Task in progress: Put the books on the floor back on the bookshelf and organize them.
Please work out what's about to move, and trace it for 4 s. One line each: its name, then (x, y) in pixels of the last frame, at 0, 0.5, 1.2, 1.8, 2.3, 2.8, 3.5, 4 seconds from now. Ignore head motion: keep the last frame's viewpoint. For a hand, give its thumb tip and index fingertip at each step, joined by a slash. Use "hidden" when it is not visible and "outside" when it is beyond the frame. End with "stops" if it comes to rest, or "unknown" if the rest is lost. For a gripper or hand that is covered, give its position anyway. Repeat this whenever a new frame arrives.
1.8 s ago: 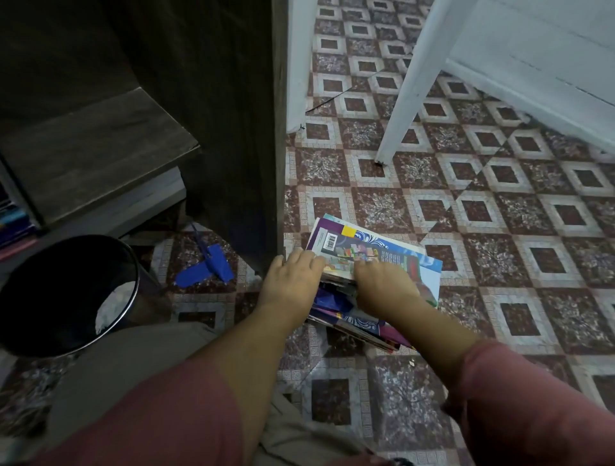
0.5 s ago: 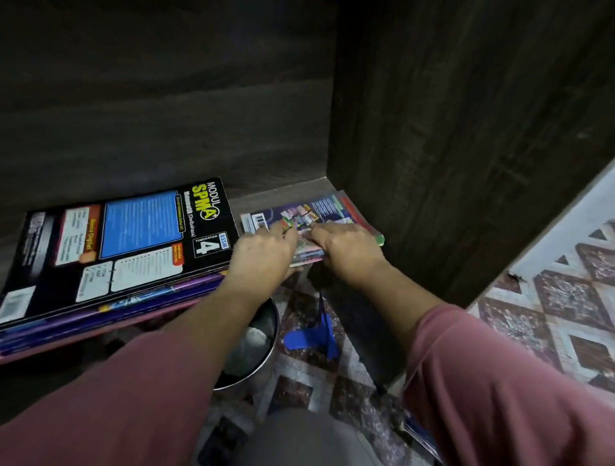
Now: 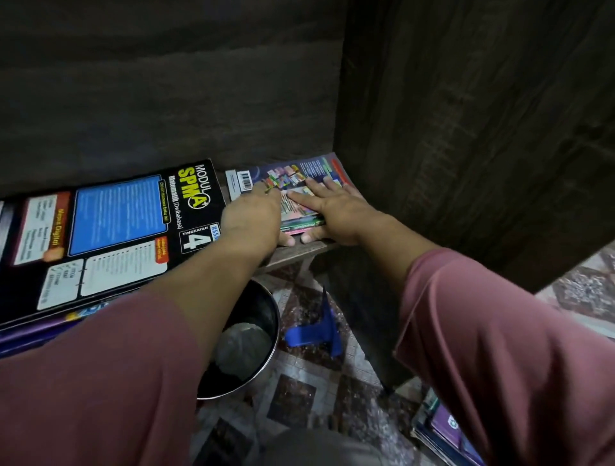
bundle of small colorful books: (291, 195) (327, 222) stops
small blue book with picture grid: (488, 444) (488, 444) (534, 452) (423, 363) (305, 186) (299, 185) (310, 183) (310, 183)
purple and light blue workbook: (606, 451) (606, 451) (606, 451) (606, 451) (606, 451) (606, 451) (557, 448) (554, 432)
left hand: (292, 243)/(271, 195) (394, 335)/(364, 290) (459, 443)/(466, 411) (406, 363)/(409, 345) (280, 222)/(278, 196) (283, 240)/(279, 211) (474, 449)/(488, 418) (474, 445)/(486, 409)
right hand: (301, 236)/(289, 187) (418, 348)/(404, 312) outside/(531, 436) (462, 386)/(449, 355) (319, 214)/(299, 191) (354, 270)/(352, 224) outside/(539, 442) outside/(530, 431)

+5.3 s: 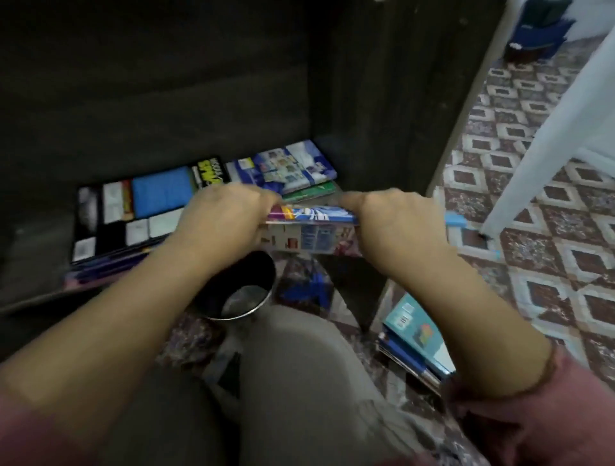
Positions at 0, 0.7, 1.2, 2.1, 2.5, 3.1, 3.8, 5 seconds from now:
purple and light blue workbook: (322, 213) (122, 201) (96, 204) outside outside outside outside outside
pink Anjakan Prima mathematics book: (309, 238) hidden hidden (13, 153) outside outside outside outside
left hand: (276, 226)/(283, 204) (150, 262)/(130, 224) (123, 240)/(139, 211) (28, 223)/(19, 196) outside outside outside (134, 240)/(118, 219)
right hand: (347, 208)/(330, 193) (192, 228)/(163, 211) (173, 222)/(153, 208) (142, 227)/(140, 201) (137, 272)/(115, 238) (141, 276)/(115, 239) (159, 245)/(127, 222) (183, 207)/(184, 195)

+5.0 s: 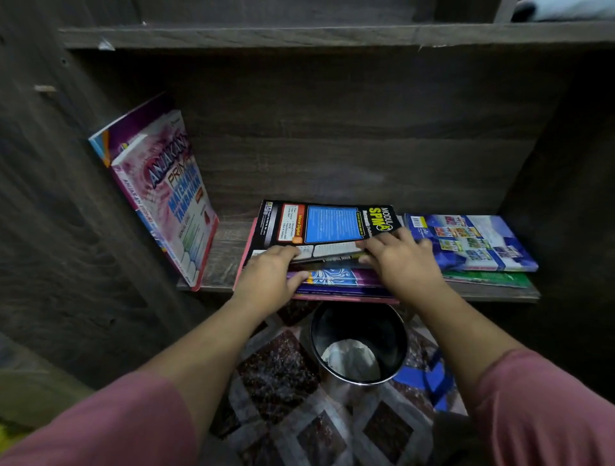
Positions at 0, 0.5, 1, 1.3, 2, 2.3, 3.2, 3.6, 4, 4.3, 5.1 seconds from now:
black Modul SPM book: (327, 231) (287, 174) (163, 176) (163, 181) (167, 190) stops
purple and light blue workbook pair: (336, 278) (336, 278) (336, 278) (336, 278) (336, 278) (329, 245) (313, 231) (291, 207) (187, 183) (187, 183) (181, 193)
left hand: (307, 268)/(298, 243) (251, 221)/(244, 220) (170, 229)/(152, 228) (169, 238)/(156, 269) (283, 260)/(276, 261) (298, 277)/(292, 262) (317, 249)/(312, 229) (278, 231)/(280, 223) (187, 223)/(181, 227) (201, 244)/(175, 236) (161, 163)/(125, 144)
right hand: (362, 252)/(362, 238) (349, 244)/(340, 205) (337, 288)/(330, 251) (336, 288)/(331, 251) (340, 291)/(341, 248) (348, 288)/(350, 250) (367, 237)/(365, 226) (346, 302)/(355, 262) (345, 294)/(340, 256) (347, 295)/(340, 254) (307, 288)/(301, 256)

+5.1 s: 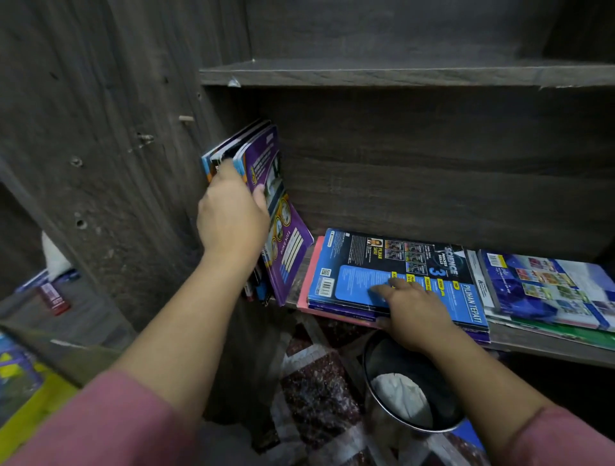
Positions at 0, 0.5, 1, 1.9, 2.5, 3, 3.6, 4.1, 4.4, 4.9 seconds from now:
pink Anjakan Prima mathematics book: (244, 235) (244, 235) (243, 232) (242, 227) (304, 223) (292, 221) (236, 237) (245, 244) (243, 223) (257, 299)
black Modul SPM book: (226, 159) (226, 159) (226, 159) (268, 250) (321, 189) (304, 210) (257, 205) (259, 201) stops
purple and light blue workbook pair: (274, 211) (275, 231) (235, 268) (202, 289) (254, 212) (253, 208) (241, 234) stops
left hand: (260, 183)/(233, 164) (270, 191)/(235, 147) (211, 229)/(210, 191) (184, 235)/(182, 208) (236, 177)/(242, 147) (209, 221)/(207, 155) (200, 222)/(192, 188) (230, 227)/(212, 179) (236, 214)/(218, 198) (224, 195)/(208, 184)
right hand: (373, 316)/(369, 282) (313, 257)/(302, 230) (267, 196)/(256, 139) (234, 193)/(238, 155) (306, 203)/(330, 146) (271, 276)/(291, 221) (251, 285)/(266, 219) (266, 264)/(261, 218) (269, 260)/(258, 215) (283, 263)/(262, 228)

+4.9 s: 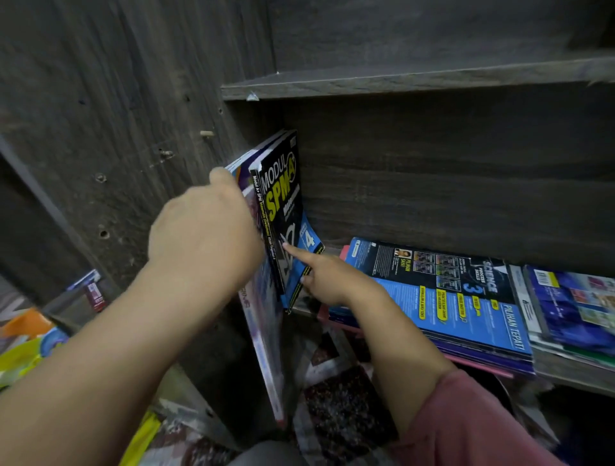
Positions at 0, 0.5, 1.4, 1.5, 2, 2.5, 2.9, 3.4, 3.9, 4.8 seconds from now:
pink Anjakan Prima mathematics book: (261, 312) (309, 312) (299, 230) (297, 230) (291, 224) stops
black Modul SPM book: (283, 211) (253, 217) stops
black and blue Science Process Skills book: (437, 293) (437, 293) (437, 293) (437, 293) (437, 293) (437, 293) (437, 293) (425, 285) (407, 258) (292, 208)
left hand: (239, 206)/(222, 196) (278, 187)/(266, 177) (280, 204)/(263, 186) (284, 221)/(259, 180) (278, 249)/(257, 193) (386, 344)/(382, 308) (412, 332)/(397, 301) (427, 342)/(401, 307) (374, 281)/(382, 255) (288, 259)/(274, 248)
right hand: (302, 273)/(282, 237) (336, 259)/(320, 232) (305, 280)/(294, 252) (306, 282)/(295, 254) (348, 288)/(339, 260) (462, 360)/(452, 319) (460, 357)/(468, 305) (496, 334)/(468, 305) (464, 274)/(468, 229) (419, 335)/(402, 299)

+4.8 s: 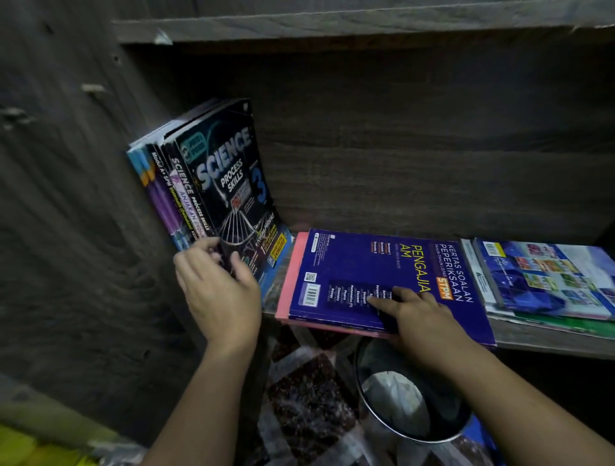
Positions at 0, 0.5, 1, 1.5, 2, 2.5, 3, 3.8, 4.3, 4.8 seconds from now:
black and blue Science Process Skills book: (231, 192) (196, 201) stops
dark purple Pengajian Am book: (389, 283) (389, 283) (383, 271) (362, 224) (290, 190) (239, 198) (230, 202) stops
pink school book with pocket cover: (290, 279) (290, 279) (290, 279) (290, 279) (290, 279) (290, 279) (290, 279) (372, 283) (375, 280) (390, 245)
left hand: (234, 257)/(216, 245) (373, 320)/(363, 292) (382, 296)/(383, 274) (328, 263)/(323, 256) (271, 263)/(258, 251) (256, 262)/(202, 246) (301, 283)/(255, 245) (391, 336)/(375, 290) (395, 322)/(379, 291) (357, 294)/(370, 245)
right hand: (386, 322)/(365, 286) (424, 340)/(402, 283) (441, 284)/(422, 260) (425, 344)/(421, 289) (408, 352)/(399, 299) (400, 351)/(391, 295) (416, 353)/(402, 289) (456, 339)/(438, 305) (462, 323)/(444, 282) (469, 262)/(485, 206)

